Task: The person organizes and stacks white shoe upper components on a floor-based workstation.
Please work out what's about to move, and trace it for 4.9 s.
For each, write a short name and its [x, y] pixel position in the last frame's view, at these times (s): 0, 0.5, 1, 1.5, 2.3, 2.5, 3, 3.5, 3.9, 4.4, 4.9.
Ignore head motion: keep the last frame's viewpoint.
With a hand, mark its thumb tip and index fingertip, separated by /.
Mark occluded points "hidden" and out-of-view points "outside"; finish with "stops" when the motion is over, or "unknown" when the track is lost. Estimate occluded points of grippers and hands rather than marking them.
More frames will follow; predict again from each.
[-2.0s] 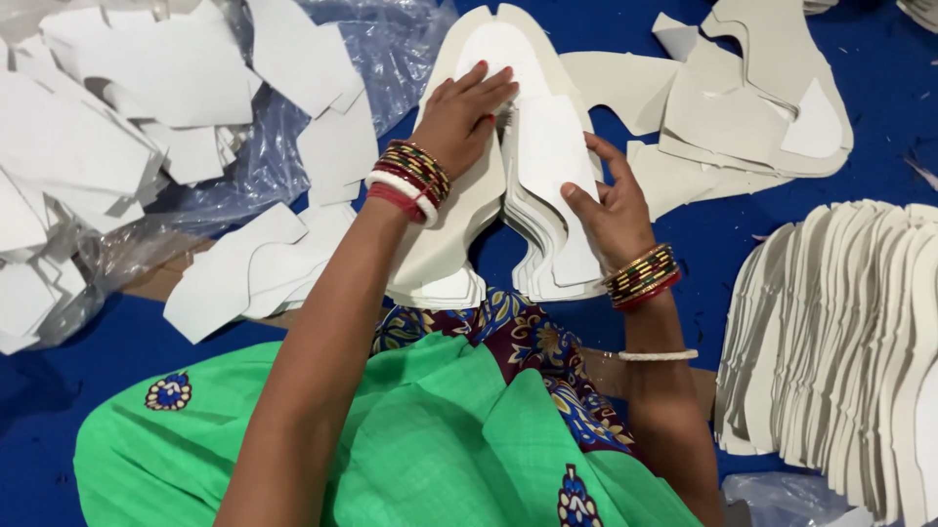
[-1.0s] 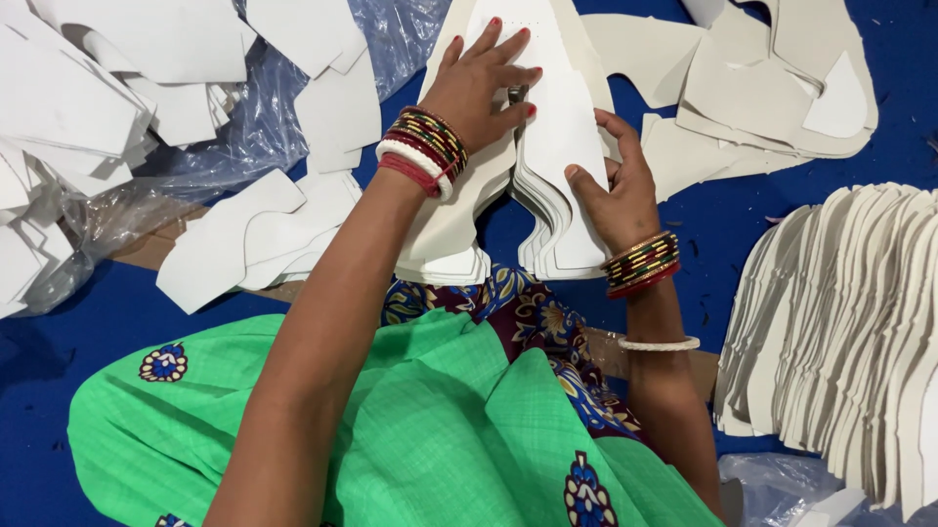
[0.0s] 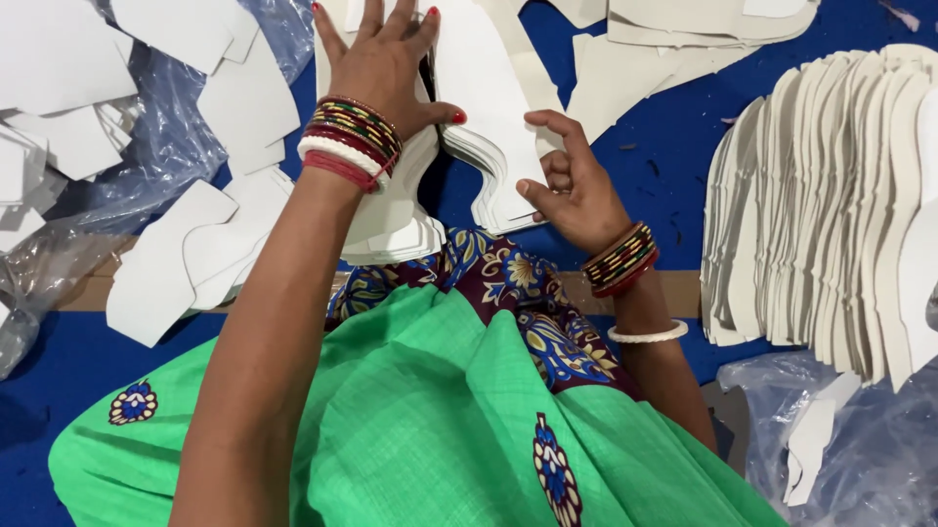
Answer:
white side lining piece: [158, 261] [158, 261] [158, 261] [158, 261] [158, 261] [158, 261] [158, 261] [158, 261] [158, 261] [185, 240] [20, 372]
left hand: [459, 120]/[431, 12] [457, 117]/[433, 13] [465, 120]/[436, 9] [467, 114]/outside [443, 105]/outside [433, 106]/outside [423, 177]/[391, 93] [314, 161]/[290, 117] [178, 250]/[138, 207] [149, 252]/[147, 235] [108, 367]/[91, 367]
right hand: [520, 188]/[533, 115] [516, 189]/[523, 149] [522, 188]/[559, 185] [472, 219]/[527, 136] [418, 79]/outside [415, 91]/outside [427, 88]/[442, 6] [417, 93]/[448, 4] [415, 89]/[446, 2] [418, 91]/outside [479, 61]/[462, 23]

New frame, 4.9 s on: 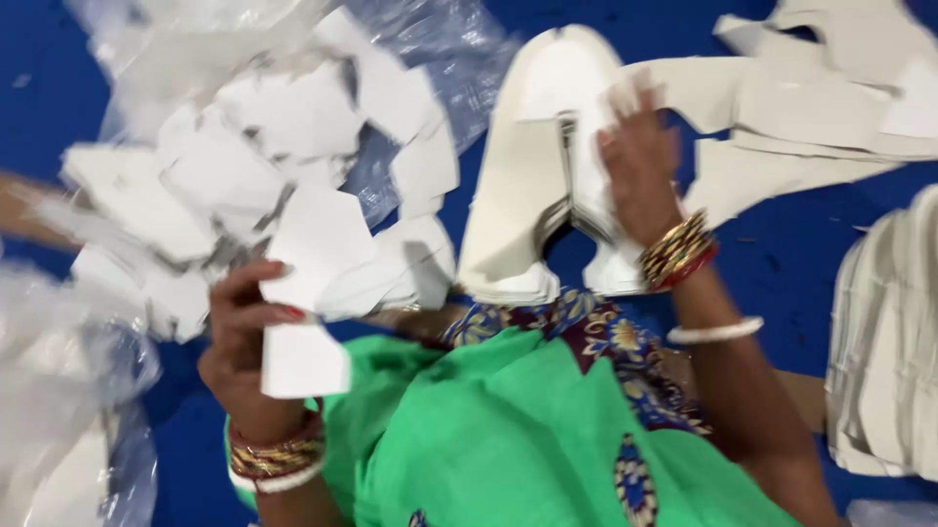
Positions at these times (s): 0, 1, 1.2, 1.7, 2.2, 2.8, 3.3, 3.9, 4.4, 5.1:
white side lining piece: [308, 281] [508, 89] [504, 136] [508, 165] [513, 169] [522, 174] [521, 175] [519, 192] stops
left hand: [314, 316]/[307, 313] [481, 103]/[496, 73] [487, 140]/[494, 125] [493, 172]/[488, 157] [500, 180]/[492, 163] [510, 185]/[499, 169] [513, 186]/[503, 170] [519, 195]/[506, 175] [508, 258]/[493, 190] [508, 254]/[502, 224]
right hand: [601, 144]/[592, 116] [476, 274]/[493, 246] [465, 297]/[485, 244] [469, 296]/[493, 246] [556, 263]/[553, 256] [592, 116]/[591, 77] [585, 118]/[585, 77] [541, 160]/[548, 105] [541, 152]/[550, 104] unknown

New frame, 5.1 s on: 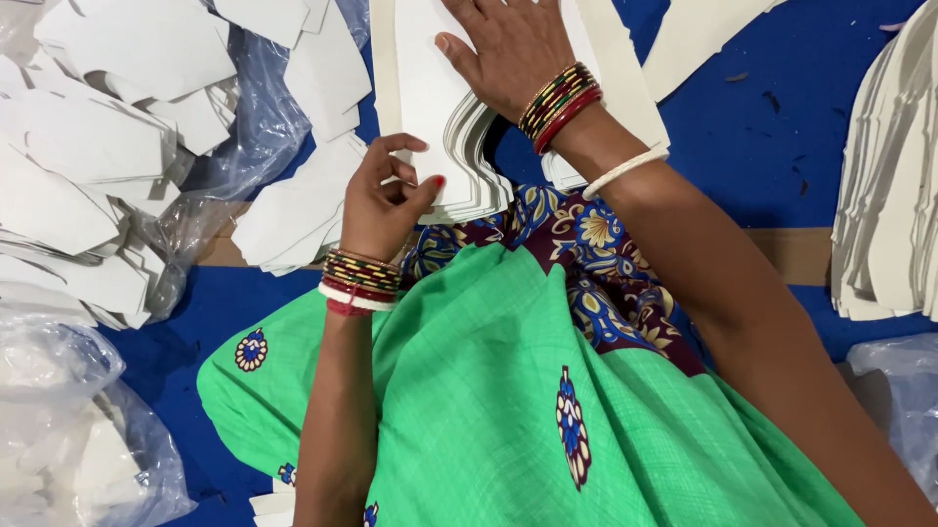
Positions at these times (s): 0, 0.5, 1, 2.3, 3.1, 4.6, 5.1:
cream shoe upper with white toe cap: hidden hidden hidden outside outside [460, 4] [458, 12]
left hand: [440, 186]/[423, 151] [443, 143]/[393, 85] [495, 217]/[423, 139] [493, 77]/outside [211, 6]/outside [500, 113]/[371, 9] [477, 130]/[355, 11]

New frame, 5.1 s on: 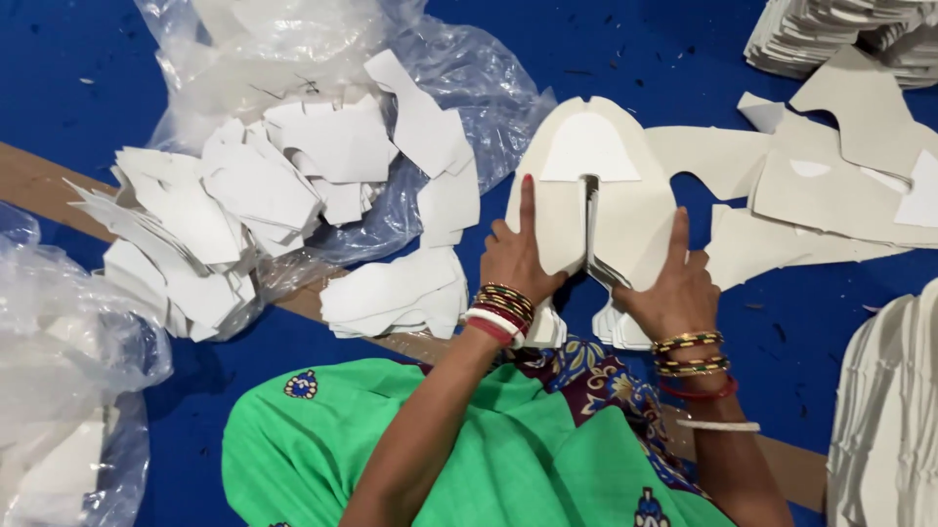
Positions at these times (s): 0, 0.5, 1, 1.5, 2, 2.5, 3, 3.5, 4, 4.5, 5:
white side lining piece: [393, 288] [393, 288] [393, 288] [393, 288] [395, 298] [402, 296] [393, 290] [720, 218] [661, 236] stops
left hand: [562, 280]/[522, 177] [442, 242]/[424, 220] [339, 300]/[325, 283] [344, 289]/[329, 284] [352, 308]/[340, 302] [374, 316]/[366, 315] [363, 278]/[362, 239] [571, 203]/[584, 174] [593, 198]/[616, 172] [592, 188]/[614, 168] [597, 192]/[619, 169]
right hand: [615, 298]/[690, 208] [650, 292]/[738, 237] [707, 278]/[761, 248] [692, 290]/[725, 256] [685, 294]/[706, 274] [679, 296]/[697, 277] [602, 325]/[633, 266] [735, 249]/[738, 227] [678, 248]/[677, 237] [673, 247]/[675, 236] [670, 243]/[673, 233]

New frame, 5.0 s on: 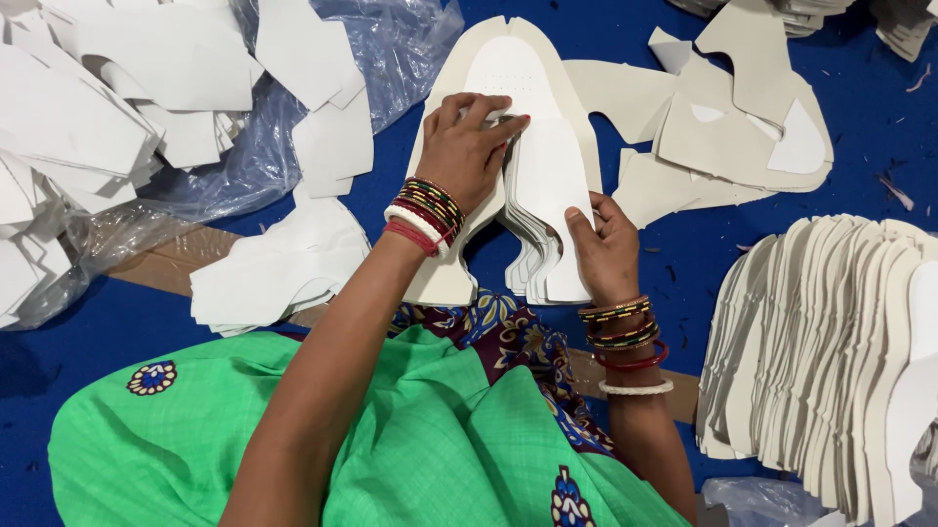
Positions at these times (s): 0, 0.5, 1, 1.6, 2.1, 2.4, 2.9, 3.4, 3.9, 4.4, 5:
white side lining piece: [278, 263] [278, 263] [278, 263] [278, 263] [278, 263] [278, 263] [278, 263] [278, 263] [278, 263] [278, 263] [275, 237]
left hand: [500, 146]/[526, 121] [522, 182]/[526, 115] [524, 203]/[518, 117] [520, 203]/[518, 116] [520, 203]/[517, 115] [530, 174]/[533, 104] [370, 174]/[355, 125] [362, 259]/[326, 209] [376, 251]/[347, 187] [340, 279]/[323, 229] [293, 243]/[286, 230]
right hand: [570, 209]/[571, 197] [565, 209]/[570, 197] [563, 258]/[593, 196] [573, 280]/[567, 263] [553, 277]/[569, 262] [511, 204]/[550, 133] [518, 171]/[557, 111] [503, 165]/[543, 108] [515, 159]/[557, 99] stops

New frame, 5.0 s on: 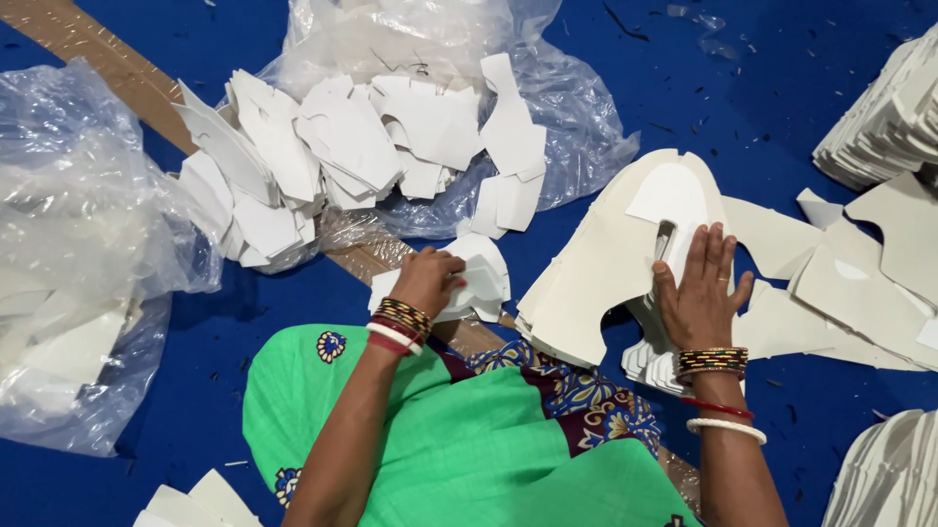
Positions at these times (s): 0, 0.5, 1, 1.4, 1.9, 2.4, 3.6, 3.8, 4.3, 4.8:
white side lining piece: [447, 278] [444, 278] [424, 223] [430, 259] [254, 232] [131, 219] [556, 234] [556, 241] [572, 257] [573, 255]
white side lining piece: hidden hidden hidden [462, 259] [420, 270] [414, 303] [385, 297] stops
left hand: [461, 285]/[461, 274] [450, 328]/[467, 267] [376, 255]/[411, 237] [385, 291]/[414, 277] [238, 238]/[205, 236] [108, 240]/[33, 231] [547, 255]/[543, 175] [577, 229]/[590, 177] [599, 247]/[601, 215] [609, 252]/[611, 219]
right hand: [659, 266]/[704, 229] [634, 250]/[686, 208] [485, 319]/[493, 286] [475, 248]/[476, 262] [461, 274]/[477, 277] [457, 304]/[477, 297] [565, 279]/[584, 247] [646, 257]/[675, 213] [657, 233]/[680, 198] [655, 235]/[678, 200]

